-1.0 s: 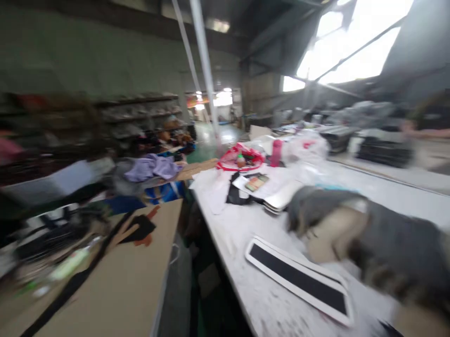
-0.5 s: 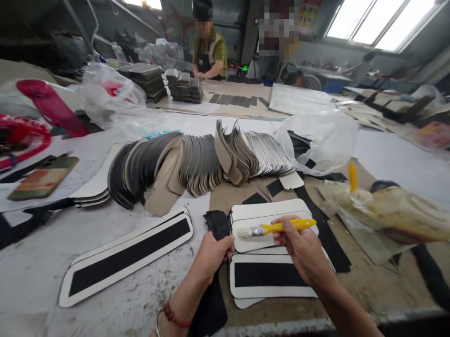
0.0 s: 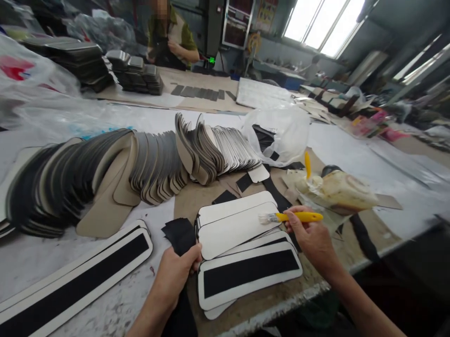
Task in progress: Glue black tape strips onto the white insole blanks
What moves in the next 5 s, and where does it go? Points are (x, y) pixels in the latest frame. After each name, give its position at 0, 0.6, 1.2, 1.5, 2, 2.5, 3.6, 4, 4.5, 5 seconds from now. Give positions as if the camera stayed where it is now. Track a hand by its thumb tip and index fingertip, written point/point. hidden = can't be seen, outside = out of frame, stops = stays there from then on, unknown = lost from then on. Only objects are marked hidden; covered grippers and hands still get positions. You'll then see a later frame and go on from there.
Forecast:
yellow-handled glue brush: (291, 217) (277, 233) (244, 232) (256, 234) (294, 225) (221, 268) (233, 218) (221, 217) (220, 220) (281, 209)
bundle of black tape strips: (181, 276) (182, 256) (175, 289) (174, 291) (175, 289) (167, 291) (177, 289) (178, 282) (181, 281) (184, 278)
black tape strip: hidden hidden hidden hidden hidden (173, 257) (245, 228) (236, 225) stops
left hand: (202, 243)/(198, 261) (202, 235)/(196, 256) (199, 240)/(196, 253) (199, 242)/(196, 253) (197, 237)/(195, 245) (200, 271)/(200, 295) (201, 240)/(195, 240) (199, 239)/(195, 242) (201, 231)/(197, 243) (202, 233)/(197, 245)
right hand: (287, 212)/(287, 215) (275, 229)/(269, 225) (246, 227)/(241, 231) (250, 229)/(248, 231) (291, 222)/(287, 220) (185, 257)/(204, 258) (221, 234)/(231, 232) (213, 233)/(222, 229) (210, 233)/(216, 230) (265, 216)/(275, 219)

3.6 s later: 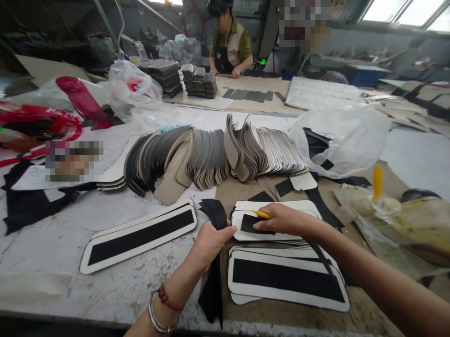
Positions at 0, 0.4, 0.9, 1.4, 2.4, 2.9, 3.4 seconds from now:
yellow-handled glue brush: (271, 217) (257, 214) (255, 216) (329, 224) (318, 221) (345, 222) (359, 240)
bundle of black tape strips: (214, 260) (216, 255) (217, 256) (219, 255) (228, 234) (225, 236) (209, 259)
black tape strip: (283, 230) (274, 230) (271, 232) (271, 230) (257, 231) (263, 227) (279, 229)
left hand: (238, 227)/(232, 226) (236, 226)/(231, 228) (238, 221)/(233, 230) (238, 222)/(232, 232) (246, 221)/(234, 232) (244, 221)/(230, 231) (228, 231)/(221, 237)
right hand: (256, 228)/(266, 230) (248, 226)/(257, 225) (245, 225)/(250, 225) (306, 226)/(318, 233) (302, 222)/(309, 222) (328, 214)/(334, 224) (323, 227)/(341, 242)

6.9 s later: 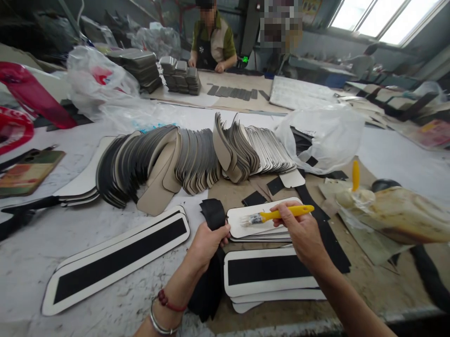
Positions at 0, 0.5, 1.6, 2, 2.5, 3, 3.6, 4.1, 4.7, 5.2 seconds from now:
yellow-handled glue brush: (278, 214) (324, 211) (274, 227) (254, 245) (332, 176) (257, 213) (251, 212) (312, 209) (315, 218) (313, 218)
bundle of black tape strips: (211, 259) (217, 241) (203, 248) (201, 263) (205, 277) (212, 262) (214, 258) (216, 251) (219, 238) (218, 240)
black tape strip: hidden hidden hidden (229, 227) (347, 229) (272, 225) (267, 224) (270, 224) (264, 225) (264, 227)
left hand: (234, 225)/(229, 229) (236, 224)/(229, 232) (229, 226)/(226, 243) (231, 243)/(231, 257) (228, 245)/(225, 259) (234, 227)/(228, 227) (235, 220)/(230, 230) (233, 225)/(225, 235) stops
right hand: (280, 205)/(276, 210) (324, 206)/(320, 209) (249, 214)/(256, 226) (225, 225)/(242, 246) (300, 165)/(301, 179) (246, 227)/(257, 225) (242, 225)/(245, 222) (297, 215)/(308, 219) (295, 216)/(302, 218) (293, 217)/(299, 215)

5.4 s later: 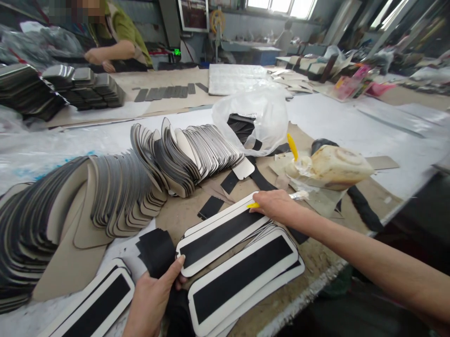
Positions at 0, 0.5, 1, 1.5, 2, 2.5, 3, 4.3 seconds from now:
yellow-handled glue brush: (269, 202) (278, 200) (282, 223) (298, 237) (314, 253) (313, 240) (232, 231) (260, 208)
bundle of black tape strips: (166, 283) (147, 300) outside outside outside outside (156, 314) (175, 289)
white insole blank: (222, 237) (216, 240) (215, 252) (224, 261) (236, 267) (244, 277) stops
black tape strip: (222, 237) (216, 240) (216, 250) (225, 260) (236, 267) (244, 277) stops
left hand: (184, 254)/(180, 274) (168, 265)/(162, 283) (146, 296)/(152, 295) (148, 313)/(152, 292) (162, 320)/(163, 292) (170, 316)/(178, 332) (185, 253)/(180, 261) (187, 246)/(181, 236)
right hand: (252, 210)/(259, 204) (262, 199)/(273, 209) (255, 225)/(275, 227) (268, 235)/(286, 237) (285, 243)/(303, 252) (294, 242)/(307, 248) (229, 213)/(229, 225) (257, 199)/(260, 208)

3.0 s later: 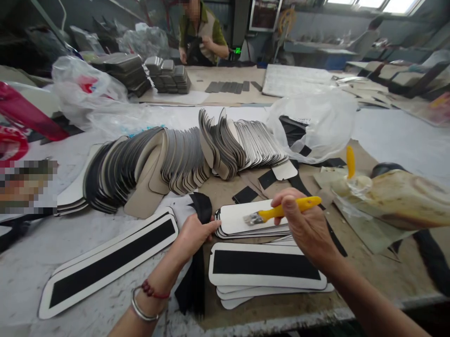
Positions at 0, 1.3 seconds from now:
yellow-handled glue brush: (283, 211) (305, 206)
bundle of black tape strips: (195, 255) (206, 246)
left hand: (223, 220)/(216, 225) (222, 218)/(216, 209)
right hand: (287, 193)/(276, 207) (304, 196)/(303, 207)

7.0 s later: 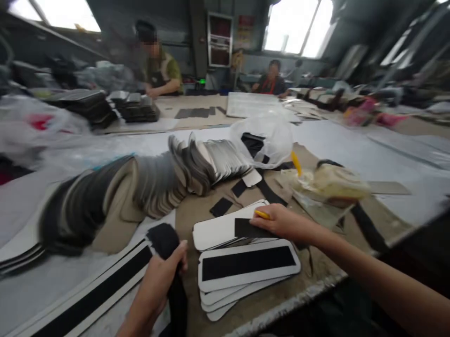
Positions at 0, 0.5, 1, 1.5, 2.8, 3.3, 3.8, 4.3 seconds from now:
yellow-handled glue brush: (268, 216) (222, 216) (219, 221) (263, 208) (278, 208) (281, 209) (289, 212) (292, 221)
bundle of black tape strips: (173, 273) (177, 281) (178, 277) (185, 268) (189, 259) (189, 271) (180, 275) (168, 278)
black tape strip: (262, 229) (232, 226) (236, 228) (232, 227) (233, 225) (233, 224) (231, 223) (230, 230)
left hand: (185, 244)/(181, 265) (192, 238)/(191, 246) (194, 234)/(193, 246) (200, 235)/(195, 245) (204, 234)/(194, 245) (200, 237)/(193, 245) (194, 238)/(187, 248) (187, 244)/(179, 253)
right hand: (249, 221)/(262, 227) (212, 226)/(220, 229) (209, 229)/(215, 231) (251, 216)/(257, 218) (270, 205)/(273, 210) (271, 209)/(269, 213) (268, 201)/(273, 209) (267, 209)/(279, 216)

